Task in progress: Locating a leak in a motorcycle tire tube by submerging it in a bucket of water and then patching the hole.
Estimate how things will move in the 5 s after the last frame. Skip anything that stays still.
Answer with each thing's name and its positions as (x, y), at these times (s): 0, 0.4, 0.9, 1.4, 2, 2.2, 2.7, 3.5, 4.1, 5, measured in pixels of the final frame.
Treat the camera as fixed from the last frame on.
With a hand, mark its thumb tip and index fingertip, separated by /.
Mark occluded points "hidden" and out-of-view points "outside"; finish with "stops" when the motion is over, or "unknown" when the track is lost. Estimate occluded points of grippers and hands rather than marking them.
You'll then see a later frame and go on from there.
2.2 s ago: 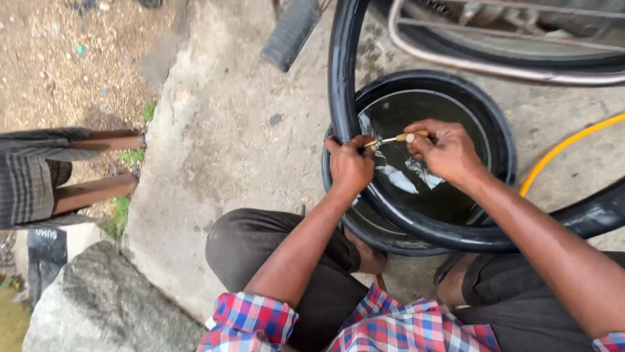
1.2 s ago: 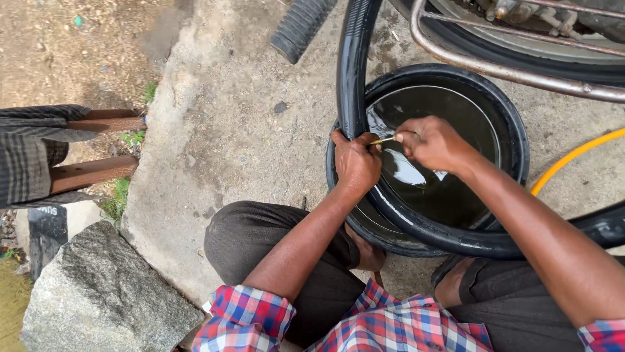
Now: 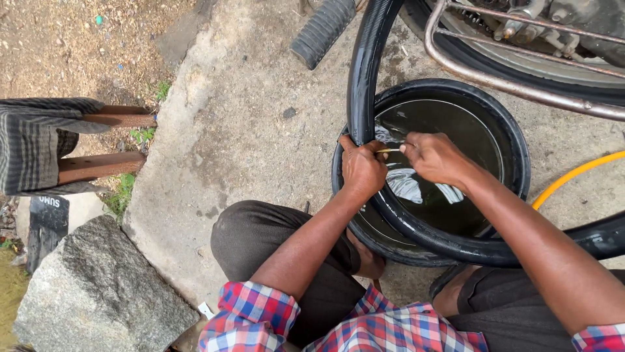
black rubber inner tube: (402, 220) (401, 220) (401, 219) (401, 217) (400, 216) (400, 215) (400, 213) (400, 214) (416, 212) (453, 199)
small yellow-handled valve tool: (397, 150) (396, 151) (397, 146) (403, 142) (395, 145) (403, 140) (403, 141) (394, 145) (451, 156) (598, 190)
left hand: (380, 155)/(383, 146) (379, 155)/(381, 147) (381, 153)/(382, 145) (378, 153)/(382, 146) (379, 152)/(381, 143) (379, 152)/(381, 143) (381, 151)/(383, 142) (381, 153)/(382, 142) (373, 150)/(376, 140) (364, 156)/(360, 142)
right hand: (399, 149)/(404, 145) (402, 148)/(406, 140) (406, 146)/(403, 141) (403, 148)/(401, 130) (403, 148)/(401, 136) (406, 151)/(397, 135) (406, 146)/(400, 140) (410, 151)/(393, 141) (462, 163)/(457, 155) (610, 194)/(612, 189)

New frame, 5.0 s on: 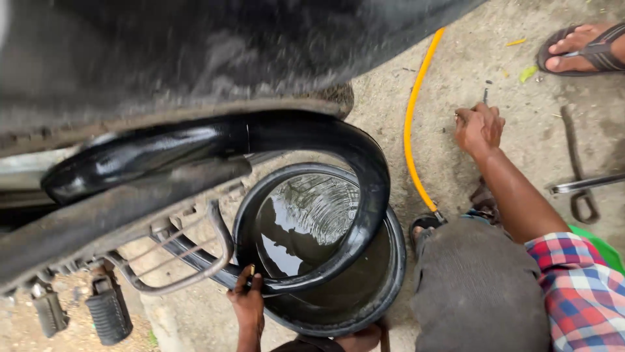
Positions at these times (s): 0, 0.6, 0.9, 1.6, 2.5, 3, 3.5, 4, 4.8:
black rubber inner tube: (361, 230) (356, 251) (363, 253) outside (177, 342) (265, 329) (225, 351) (276, 295) (293, 270)
small yellow-handled valve tool: (457, 116) (427, 141) stops
left hand: (258, 275)/(251, 266) (256, 273)/(250, 266) (277, 275)/(276, 266) (207, 351)/(214, 332) outside/(153, 339) outside outside/(255, 348) outside/(286, 311) (335, 307)/(345, 300)
right hand: (457, 119)/(456, 114) (375, 181)/(371, 151) (351, 174)/(355, 141) outside/(299, 313) outside/(286, 347) (243, 331)/(255, 259) (164, 351)/(145, 304) (253, 232)/(273, 178) (254, 206)/(225, 173)

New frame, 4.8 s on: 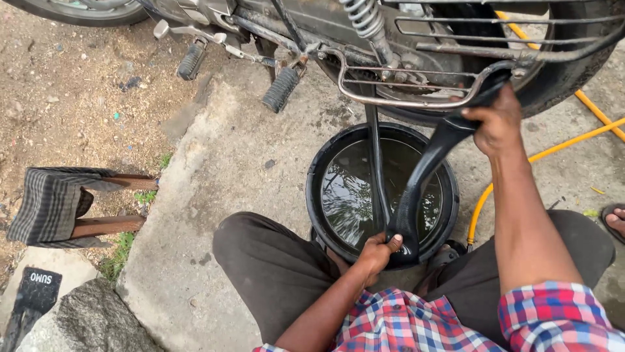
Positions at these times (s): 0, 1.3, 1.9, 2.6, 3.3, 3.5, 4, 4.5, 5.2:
black rubber inner tube: (418, 181) (358, 160) (377, 160) (375, 181) (353, 183) (342, 189) (347, 189) (362, 188) (369, 180)
blue and brown rag: hidden hidden hidden hidden hidden (519, 276) (519, 276) (519, 286) (604, 279)
left hand: (401, 236)/(404, 241) (326, 155)/(343, 151) (346, 134)/(344, 139) (339, 164)/(331, 155) (316, 167)/(317, 157) (309, 170)/(312, 159) (317, 174)/(321, 163) (331, 169)/(330, 151) (340, 160)/(343, 147)
right hand: (470, 112)/(485, 76) (394, 163)/(389, 158) (412, 169)/(407, 164) (408, 176)/(413, 175) (521, 183)/(518, 167) outside (506, 307)/(515, 297) (511, 291)/(519, 287) (600, 282)/(604, 265)

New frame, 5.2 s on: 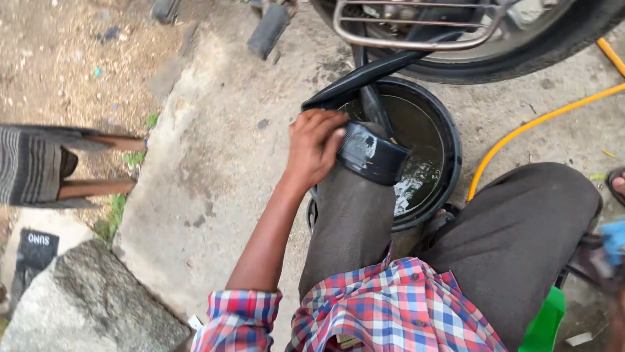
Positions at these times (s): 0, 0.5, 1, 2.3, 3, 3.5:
black rubber inner tube: (369, 152) (347, 143) (357, 146) (347, 140) (340, 144) (335, 141)
blue and brown rag: (605, 249) (351, 130) (395, 169) (349, 166) (351, 140) (342, 152)
right hand: (601, 252)/(607, 235) (366, 134)/(362, 116) (409, 178)/(397, 159) (356, 180)/(346, 159) (371, 148)/(347, 137) (352, 163)/(335, 159)

